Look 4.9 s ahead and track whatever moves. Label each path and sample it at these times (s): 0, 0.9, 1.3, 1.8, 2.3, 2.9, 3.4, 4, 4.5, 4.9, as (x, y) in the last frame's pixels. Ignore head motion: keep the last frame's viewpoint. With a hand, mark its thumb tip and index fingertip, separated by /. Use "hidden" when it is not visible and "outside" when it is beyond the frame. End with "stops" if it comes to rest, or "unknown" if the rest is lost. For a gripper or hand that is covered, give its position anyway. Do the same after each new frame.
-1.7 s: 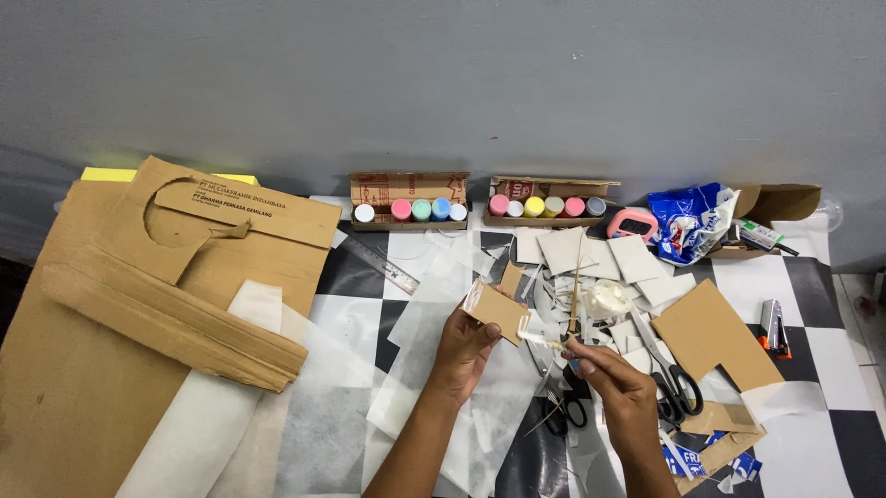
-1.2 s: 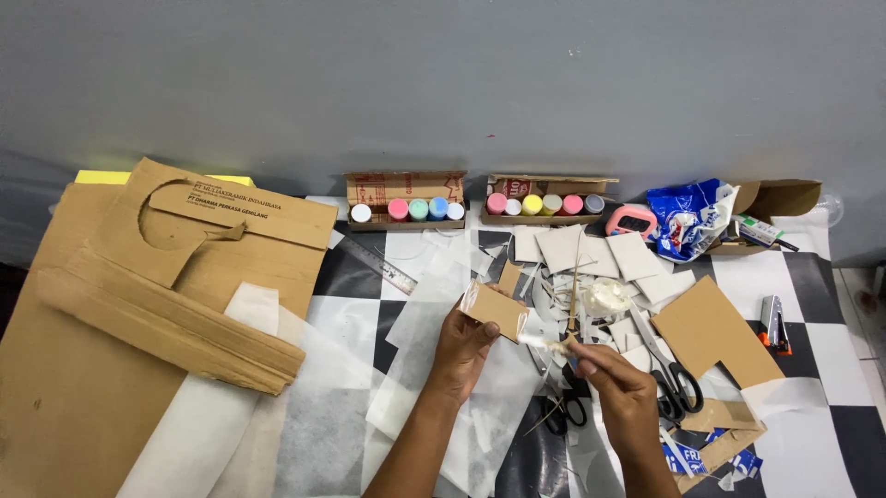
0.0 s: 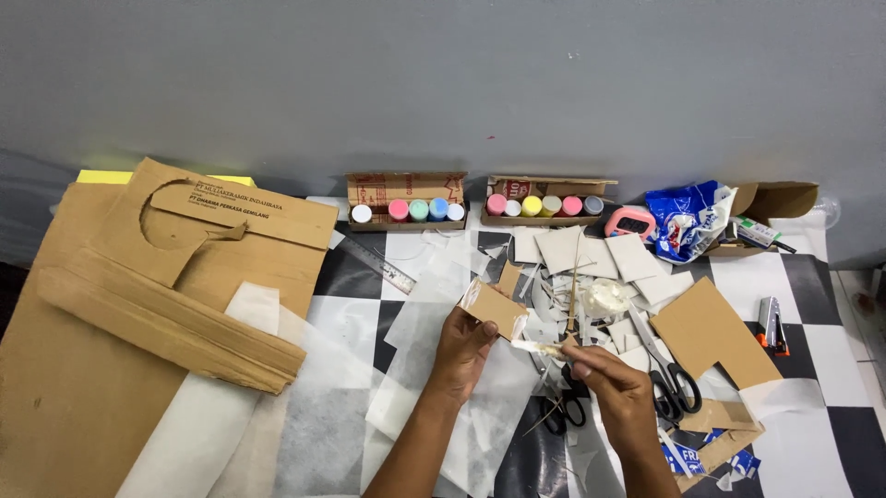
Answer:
small rectangular cardboard piece: (494, 310) (488, 307) (491, 309) (494, 310) (492, 309) (489, 305) (490, 308) (496, 313) (503, 316) (506, 328)
glue-coated spreader stick: (551, 349) (555, 345) (546, 331) (546, 334) (544, 336) (539, 346) (556, 336) (549, 338) (552, 338) (635, 305)
left hand: (497, 328)/(492, 293) (490, 324)/(486, 287) (494, 328)/(491, 290) (501, 330)/(493, 290) (497, 327)/(490, 290) (496, 326)/(488, 287) (497, 324)/(489, 287) (504, 332)/(496, 293) (509, 340)/(503, 295) (502, 346)/(511, 303)
right hand: (577, 370)/(568, 350) (578, 363)/(566, 343) (572, 357)/(563, 335) (571, 361)/(563, 340) (569, 364)/(559, 341) (568, 370)/(557, 347) (580, 355)/(570, 335) (578, 352)/(565, 335) (579, 347)/(560, 335) (665, 314)/(670, 303)

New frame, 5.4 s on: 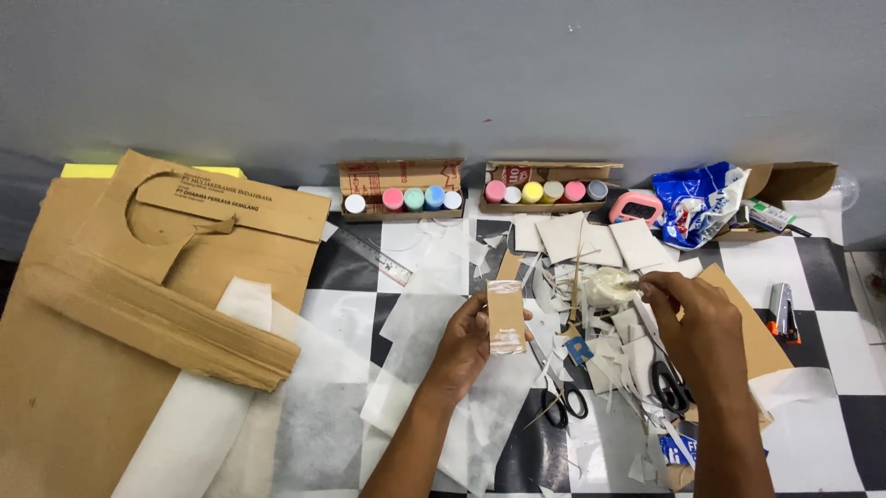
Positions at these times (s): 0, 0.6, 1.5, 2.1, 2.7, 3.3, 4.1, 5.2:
glue-coated spreader stick: (630, 285) (568, 318) (543, 330) (542, 336) (543, 322) (552, 311) (562, 316) (561, 330)
left hand: (483, 322)/(506, 298) (482, 316)/(507, 305) (469, 308)/(493, 287) (467, 310)/(494, 291) (475, 318)/(501, 296) (491, 312)/(506, 311) (503, 314)/(514, 319) (500, 312)/(513, 318)
right hand: (646, 294)/(648, 283) (610, 324)/(603, 315) (571, 357)/(571, 352) (576, 358)/(573, 352) (576, 344)/(575, 335) (583, 334)/(584, 328) (592, 327)/(590, 318) (589, 347)/(588, 344)

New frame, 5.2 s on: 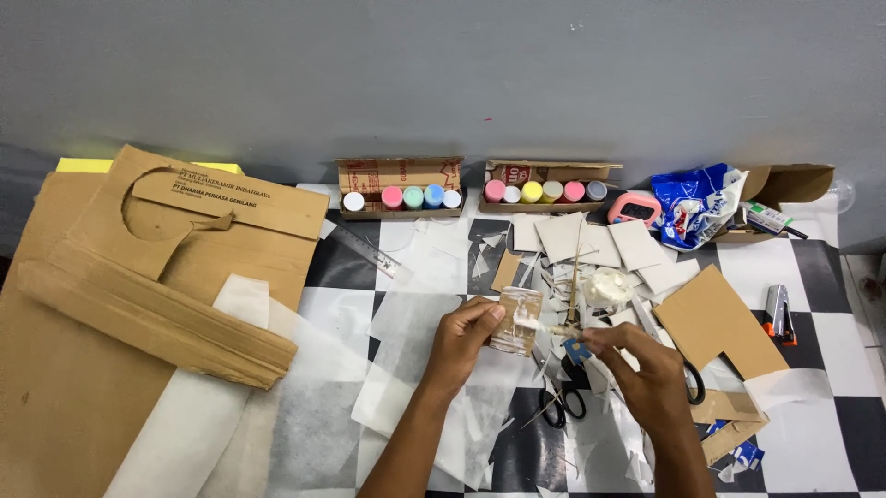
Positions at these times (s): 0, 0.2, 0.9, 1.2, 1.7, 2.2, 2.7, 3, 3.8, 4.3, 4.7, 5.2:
small rectangular cardboard piece: (515, 321) (516, 323) (517, 325) (521, 330) (527, 333) (526, 335) (527, 335) (525, 331) (536, 324) stops
glue-coated spreader stick: (561, 331) (565, 331) (568, 323) (578, 318) (581, 314) (580, 314) (576, 313) (593, 313) (605, 321) (592, 332) (591, 337) (585, 330)
left hand: (499, 313)/(511, 318) (501, 315)/(515, 317) (502, 318)/(513, 318) (508, 321)/(517, 324) (513, 325)/(521, 330) (515, 327)/(522, 329) (515, 327)/(523, 331) (512, 323)/(520, 328) (521, 328)/(534, 315) stops
right hand: (588, 348)/(587, 344) (592, 350)/(589, 339) (597, 342)/(596, 335) (607, 337)/(605, 325) (606, 331)/(606, 320) (603, 331)/(602, 319) (603, 329)/(600, 317) (628, 332)/(628, 326) (637, 340)/(637, 325) (628, 349)/(626, 336) stops

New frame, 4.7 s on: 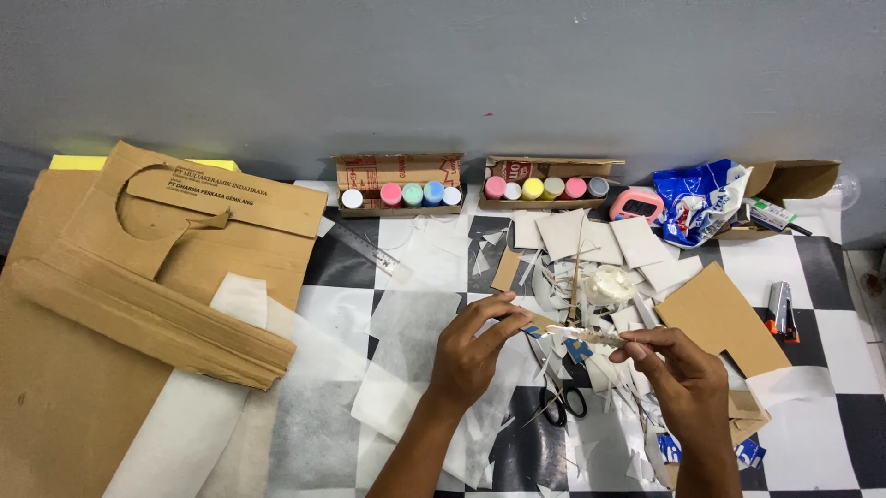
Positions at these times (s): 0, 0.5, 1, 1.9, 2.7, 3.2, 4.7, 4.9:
small rectangular cardboard piece: (537, 326) (534, 322) (529, 320) (525, 320) (522, 321) (515, 314) (501, 309) (503, 309)
glue-coated spreader stick: (591, 336) (585, 328) (583, 328) (577, 322) (570, 319) (583, 321) (552, 338) (561, 338)
left hand: (516, 327)/(528, 317) (517, 326)/(528, 311) (515, 325)/(525, 311) (513, 325)/(520, 310) (513, 324)/(517, 312) (501, 311)/(506, 304) (488, 305)/(496, 299) (490, 307)/(496, 300)
right hand: (631, 351)/(625, 339) (626, 347)/(624, 336) (621, 343)/(620, 333) (612, 337)/(608, 329) (604, 330)/(598, 325) (616, 335)/(613, 325) (587, 357)/(579, 346) (595, 354)/(587, 341)

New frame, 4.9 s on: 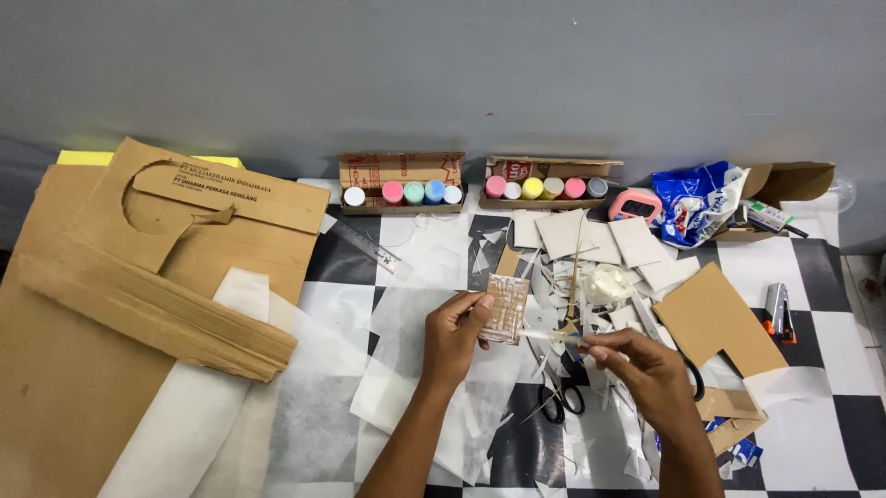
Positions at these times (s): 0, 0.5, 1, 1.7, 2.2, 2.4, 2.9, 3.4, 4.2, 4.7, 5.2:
glue-coated spreader stick: (561, 338) (573, 322) (566, 305) (554, 340) (551, 340) (560, 332) (559, 331) (557, 319) (542, 343) (546, 322) (557, 293)
right hand: (595, 355)/(587, 342) (603, 339)/(600, 326) (602, 326)/(597, 311) (591, 353)/(581, 347) (584, 352)/(575, 345) (594, 342)/(587, 334) (597, 335)/(588, 334) (589, 332)/(582, 324) (574, 351)/(568, 346) (578, 335)/(570, 329) (583, 312)/(579, 300)

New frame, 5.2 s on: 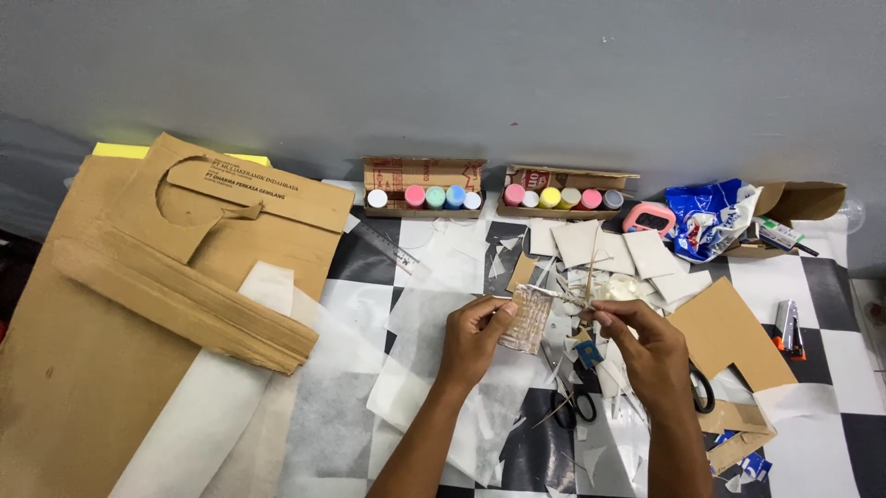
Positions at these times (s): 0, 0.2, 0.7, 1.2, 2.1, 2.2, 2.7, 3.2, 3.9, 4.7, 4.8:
small rectangular cardboard piece: (525, 320) (526, 322) (525, 319) (527, 320) (512, 301) (516, 303) (514, 301) (509, 293) (509, 293) (512, 296) (514, 298)
glue-coated spreader stick: (570, 300) (574, 307) (572, 309) (570, 302) (563, 308) (559, 308) (551, 318) (553, 318) (633, 294) (649, 306) (616, 310)
left hand: (512, 311)/(519, 311) (514, 314)/(520, 308) (513, 311)/(519, 315) (515, 311)/(519, 321) (489, 298)/(517, 288) (495, 300)/(523, 291) (512, 323)/(505, 281) (518, 322)/(496, 273) (518, 322)/(494, 274) (523, 327)/(494, 283) (526, 327)/(496, 283)
right hand: (597, 319)/(593, 307) (601, 329)/(596, 317) (601, 325)/(595, 314) (601, 319)/(597, 310) (593, 327)/(591, 317) (591, 328)/(585, 317) (578, 342)/(574, 329) (585, 344)/(582, 335) (649, 302)/(654, 291) (698, 318)/(691, 308) (658, 328)/(651, 318)

